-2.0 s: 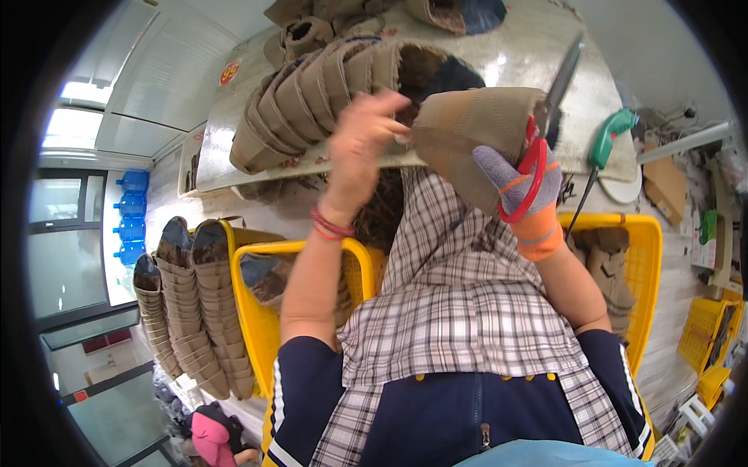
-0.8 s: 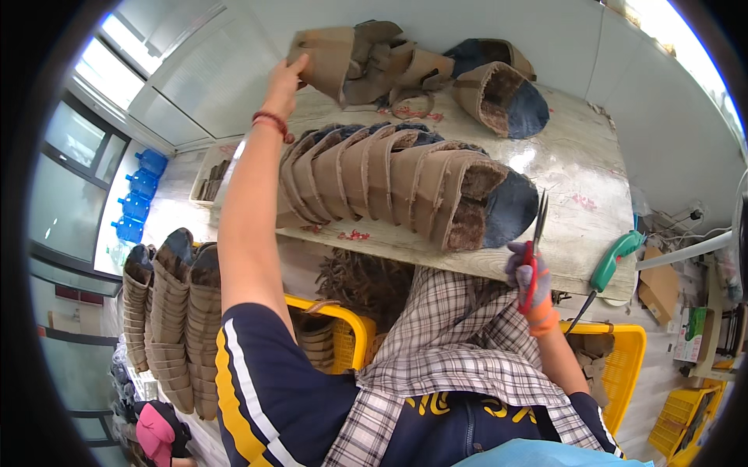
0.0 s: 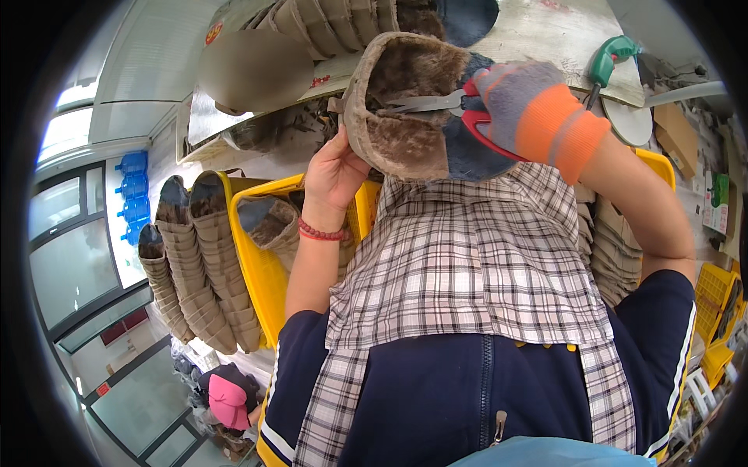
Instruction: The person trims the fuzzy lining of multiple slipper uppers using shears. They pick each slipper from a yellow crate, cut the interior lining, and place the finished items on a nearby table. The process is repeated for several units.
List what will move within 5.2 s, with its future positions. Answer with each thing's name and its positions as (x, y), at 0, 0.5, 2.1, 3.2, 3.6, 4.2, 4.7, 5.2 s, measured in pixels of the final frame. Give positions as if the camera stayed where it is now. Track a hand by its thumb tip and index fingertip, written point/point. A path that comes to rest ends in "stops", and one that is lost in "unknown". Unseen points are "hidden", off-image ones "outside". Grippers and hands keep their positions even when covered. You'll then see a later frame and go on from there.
red-handled shears: (456, 103) (433, 108) outside (591, 56) (497, 149) (476, 162) (473, 160) (486, 110)
tan fur-lined slipper upper: (421, 111) (421, 115) (440, 4) (460, 32) stops
tan fur-lined slipper upper: outside outside outside outside (461, 145) hidden hidden (476, 160)
left hand: (340, 127)/(360, 113) (338, 127)/(361, 112) outside unknown
right hand: (484, 111)/(490, 94) (471, 119)/(476, 97) (396, 22)/(396, 4) (552, 76)/(557, 46) (494, 185)/(526, 162) (480, 194)/(512, 167) (478, 192)/(507, 166) (469, 130)/(473, 134)

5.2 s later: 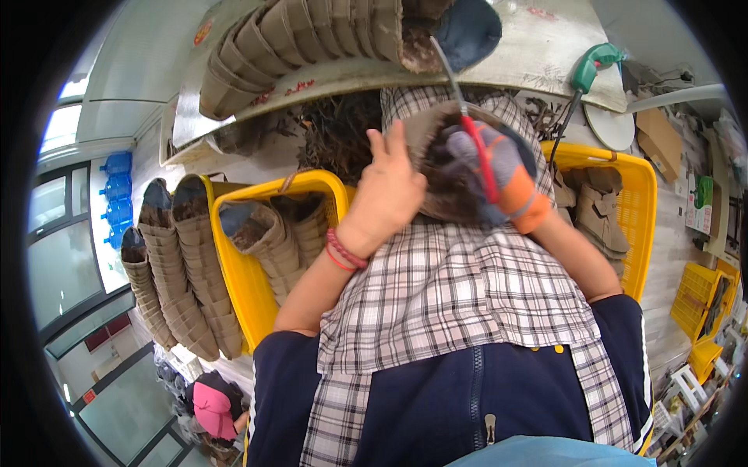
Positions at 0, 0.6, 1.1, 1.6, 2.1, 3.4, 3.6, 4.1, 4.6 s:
red-handled shears: (464, 114) (465, 20) (467, 7) (512, 27) (509, 18) (487, 139) (439, 140) (413, 136) (421, 132)
tan fur-lined slipper upper: (453, 163) (464, 34) (475, 20) (480, 38) (471, 15) stops
tan fur-lined slipper upper: outside outside outside outside hidden (414, 150) (410, 151) stops
left hand: (417, 174)/(398, 123) outside outside outside unknown
right hand: (447, 134)/(451, 138) (442, 25)/(453, 13) (442, 24)/(436, 19) (506, 38)/(487, 21) (505, 22)/(477, 23) (492, 155)/(504, 136) (463, 142)/(463, 120) (438, 121)/(436, 116) (449, 131)/(451, 119)

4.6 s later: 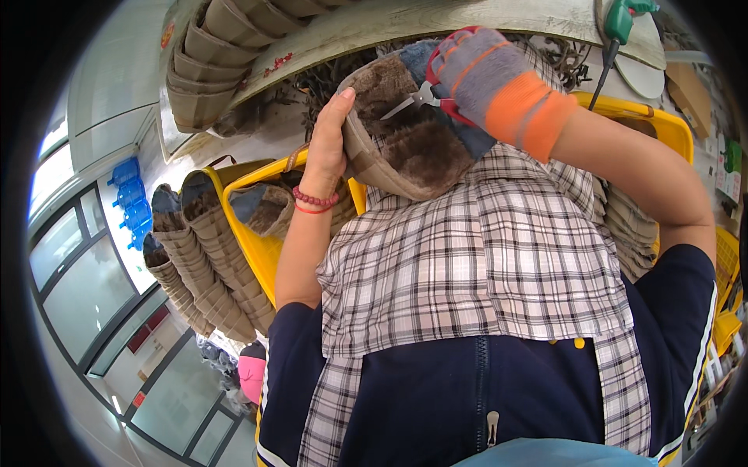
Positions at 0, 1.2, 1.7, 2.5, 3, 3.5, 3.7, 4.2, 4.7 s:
red-handled shears: (425, 96) (411, 86) hidden outside outside outside outside outside outside
tan fur-lined slipper upper: (415, 124) (452, 121) outside outside stops
left hand: (348, 90)/(369, 85) (350, 80)/(398, 85) outside outside (203, 50)/(214, 9) outside/(223, 4) outside outside outside
right hand: (460, 91)/(460, 76) (398, 130)/(421, 111) outside outside outside outside outside outside outside

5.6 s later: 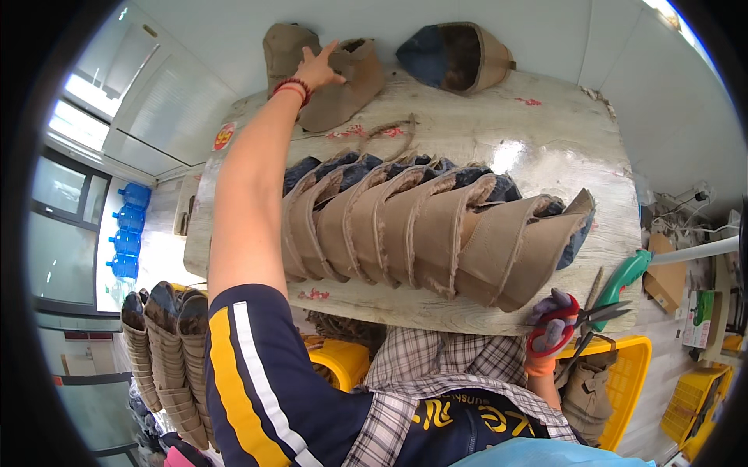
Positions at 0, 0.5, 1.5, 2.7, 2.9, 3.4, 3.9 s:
red-handled shears: (584, 315) (572, 301) (443, 355) (455, 373) (434, 397) (419, 392) (404, 391)
tan fur-lined slipper upper: (348, 84) (308, 27) (397, 352) (394, 343) (386, 355) (381, 364) (379, 372)
left hand: (340, 80)/(332, 45) (276, 48)/(279, 25) (361, 388)/(365, 370) (344, 353)/(366, 355) (336, 349)/(351, 356) (348, 380)/(352, 371) (352, 388)/(353, 375)
right hand: (560, 322)/(557, 290) (551, 303)/(552, 278) (471, 364)/(476, 347) (463, 390)/(475, 368) (448, 404)/(456, 391) (435, 402)/(441, 386) (427, 398)/(430, 386)

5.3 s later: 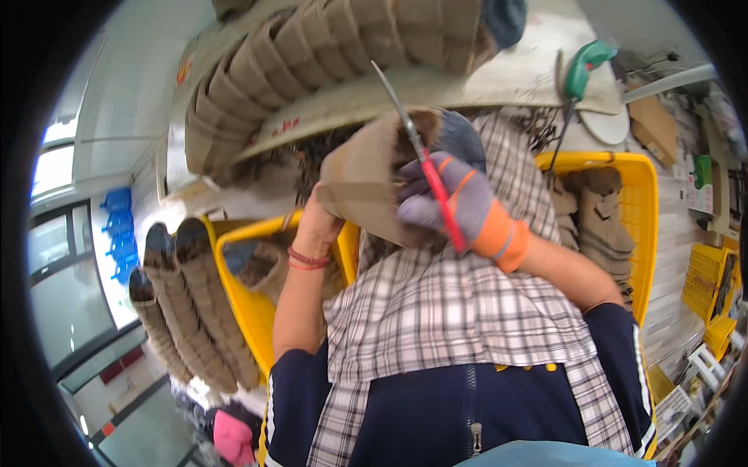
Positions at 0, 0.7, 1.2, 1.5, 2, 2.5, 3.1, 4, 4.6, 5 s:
red-handled shears: (418, 146) (510, 14) (521, 47) (514, 43) (589, 88) (442, 197) (403, 196) (377, 204) (443, 170) (406, 165)
tan fur-lined slipper upper: (392, 175) (507, 30) (511, 57) (506, 48) (517, 54) stops
tan fur-lined slipper upper: hidden outside outside outside (362, 103) (393, 196) (387, 204) (388, 210) (395, 194) (399, 191)
left hand: (352, 188)/(361, 173) outside outside outside (310, 169)/(269, 136) (360, 216)/(327, 180) (359, 225)/(320, 206) (365, 229)/(323, 204) (344, 202)/(331, 189) (350, 187)/(333, 180)
right hand: (400, 212)/(419, 182) (469, 35)/(469, 23) (493, 77)/(485, 64) (483, 69)/(478, 54) (565, 92)/(549, 80) (463, 202)/(465, 182) (422, 209)/(438, 183) (423, 191)/(423, 186) (459, 190)/(467, 153) (433, 152)/(433, 145)

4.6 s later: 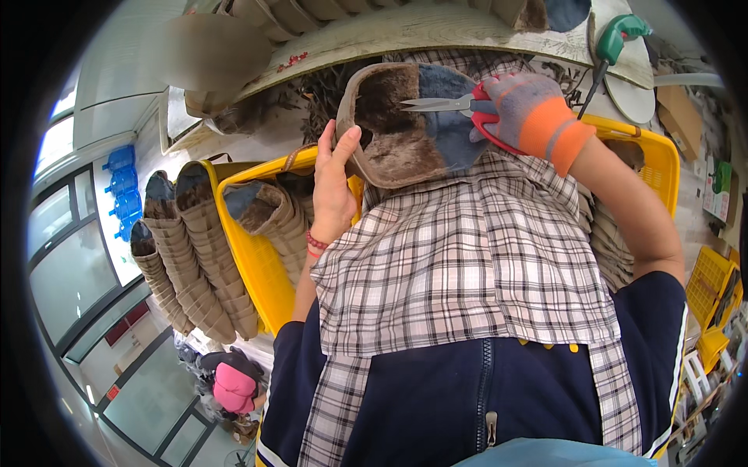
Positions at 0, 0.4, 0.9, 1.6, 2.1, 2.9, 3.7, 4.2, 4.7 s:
red-handled shears: (464, 104) (423, 97) (456, 78) outside hidden hidden hidden hidden hidden
nested stack of tan slipper uppers: (304, 14) (304, 14) (304, 14) (304, 14) (304, 14) (304, 14) outside outside (213, 2)
tan fur-lined slipper upper: (409, 125) (413, 120) (414, 119) outside outside outside hidden hidden hidden
left hand: (352, 133)/(339, 121) (360, 115)/(342, 113) (365, 121)/(341, 109) outside outside (180, 151)/(184, 140) (149, 82)/(167, 55) (167, 99)/(182, 68) (150, 121)/(161, 98)
right hand: (479, 131)/(490, 94) (453, 90)/(453, 83) (450, 108)/(464, 83) outside outside unknown

